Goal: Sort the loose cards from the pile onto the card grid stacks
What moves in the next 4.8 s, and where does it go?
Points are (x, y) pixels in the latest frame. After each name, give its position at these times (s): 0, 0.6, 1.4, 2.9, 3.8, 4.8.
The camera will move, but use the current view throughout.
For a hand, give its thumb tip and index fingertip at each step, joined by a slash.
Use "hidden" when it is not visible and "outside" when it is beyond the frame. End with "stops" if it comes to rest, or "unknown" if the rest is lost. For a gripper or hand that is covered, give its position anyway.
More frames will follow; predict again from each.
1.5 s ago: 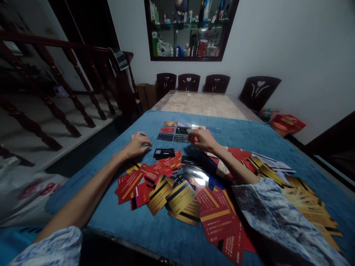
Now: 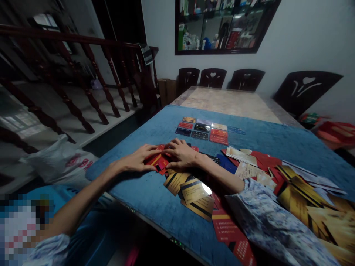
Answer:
red card with white text: (155, 159) (161, 145) (164, 144) (163, 137) (167, 136) (192, 134)
left hand: (157, 170)/(164, 151) (160, 151)/(167, 140) (163, 150)/(162, 148) (159, 140)/(164, 134) (161, 141)/(166, 131) (186, 139)/(191, 130)
right hand: (165, 167)/(160, 153) (169, 152)/(170, 146) (169, 148)/(167, 145) (175, 142)/(170, 134) (173, 142)/(171, 130) (198, 141)/(197, 131)

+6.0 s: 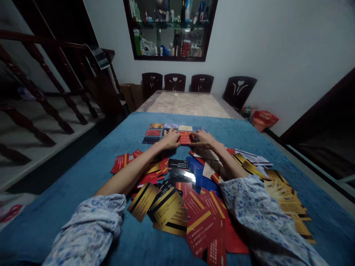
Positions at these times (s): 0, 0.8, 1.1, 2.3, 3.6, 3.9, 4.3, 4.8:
gold card with black stripe: (154, 168) (154, 168) (154, 168) (152, 167) (160, 158) (159, 154) stops
left hand: (179, 144)/(181, 139) (179, 145)/(179, 144) (179, 145)/(179, 143) (149, 159)/(152, 160) (153, 162)/(156, 163) (150, 156)/(154, 157) (147, 154)/(152, 153) (147, 154)/(152, 153)
right hand: (190, 145)/(190, 137) (193, 146)/(192, 144) (193, 146)/(191, 144) (160, 171)/(153, 163) (165, 162)/(161, 159) (163, 155)/(163, 159) (165, 157)/(166, 158) (166, 154)/(166, 154)

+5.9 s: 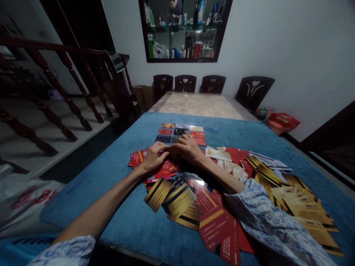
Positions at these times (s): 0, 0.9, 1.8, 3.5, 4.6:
gold card with black stripe: (170, 151) (170, 151) (169, 147) (168, 124) (167, 125)
left hand: (167, 152)/(170, 150) (161, 155)/(167, 146) (163, 153)/(166, 145) (161, 128)/(165, 127) (158, 128)/(161, 124)
right hand: (172, 149)/(170, 148) (177, 158)/(173, 145) (175, 156)/(174, 145) (172, 130)/(172, 128) (171, 127)/(170, 123)

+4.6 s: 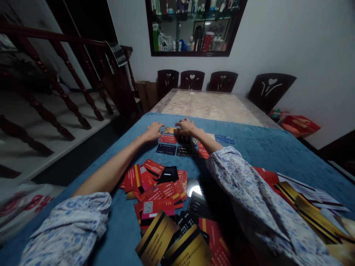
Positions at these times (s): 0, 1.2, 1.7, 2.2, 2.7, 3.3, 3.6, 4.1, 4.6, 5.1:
red card with white text: (134, 178) (134, 177) (142, 173) (148, 170) (148, 169) (149, 169) (150, 167) (151, 160) (150, 154) (152, 155)
left hand: (161, 133)/(164, 128) (135, 159)/(142, 162) (137, 165)/(145, 166) (138, 173)/(149, 165) (139, 175)/(147, 167) (141, 178)/(147, 169) (142, 174)/(145, 171) (140, 164)/(140, 167) (141, 163)/(144, 163) (140, 162)/(145, 157)
right hand: (176, 133)/(175, 128) (138, 189)/(134, 180) (149, 182)/(150, 175) (158, 174)/(152, 171) (152, 185)/(154, 172) (155, 183)/(156, 174) (155, 180)/(152, 170) (158, 164)/(158, 166) (155, 156)/(154, 157) (154, 155)/(152, 153)

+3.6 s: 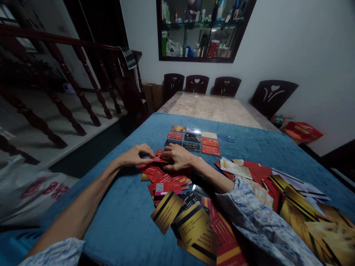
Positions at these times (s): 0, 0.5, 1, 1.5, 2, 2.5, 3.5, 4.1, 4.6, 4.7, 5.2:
red card with white text: (158, 159) (159, 153) (159, 147) (160, 149) (159, 150) (160, 150) (159, 149) (176, 149) (199, 147) (203, 146) (211, 147)
left hand: (154, 161)/(155, 160) (152, 152)/(151, 156) (153, 153)/(155, 153) (151, 151)/(155, 148) (155, 153)/(159, 146) (154, 155)/(158, 147) (155, 155)/(158, 144) (170, 155)/(173, 145) (190, 151)/(194, 143) (194, 150)/(197, 144) (203, 150)/(204, 147)
right hand: (164, 168)/(161, 160) (166, 156)/(166, 157) (164, 148)/(163, 149) (164, 146)/(162, 145) (163, 150)/(161, 148) (167, 155)/(163, 145) (167, 156)/(167, 144) (185, 155)/(183, 145) (207, 154)/(205, 147) (210, 154)/(209, 148) (217, 154)/(216, 147)

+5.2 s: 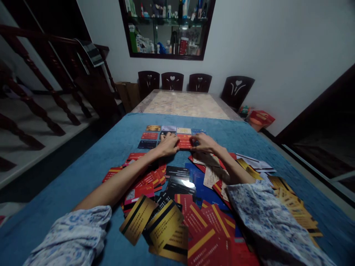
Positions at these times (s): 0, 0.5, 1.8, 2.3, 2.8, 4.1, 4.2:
left hand: (178, 148)/(179, 145) (179, 150)/(179, 148) (159, 143)/(162, 142) (137, 154)/(138, 155) (130, 166)/(136, 160) (128, 174)/(136, 165) (128, 175)/(136, 166)
right hand: (191, 149)/(191, 143) (191, 150)/(192, 147) (190, 146)/(191, 144) (177, 147)/(175, 148) (143, 167)/(143, 159) (139, 180)/(139, 170) (140, 178)/(138, 170)

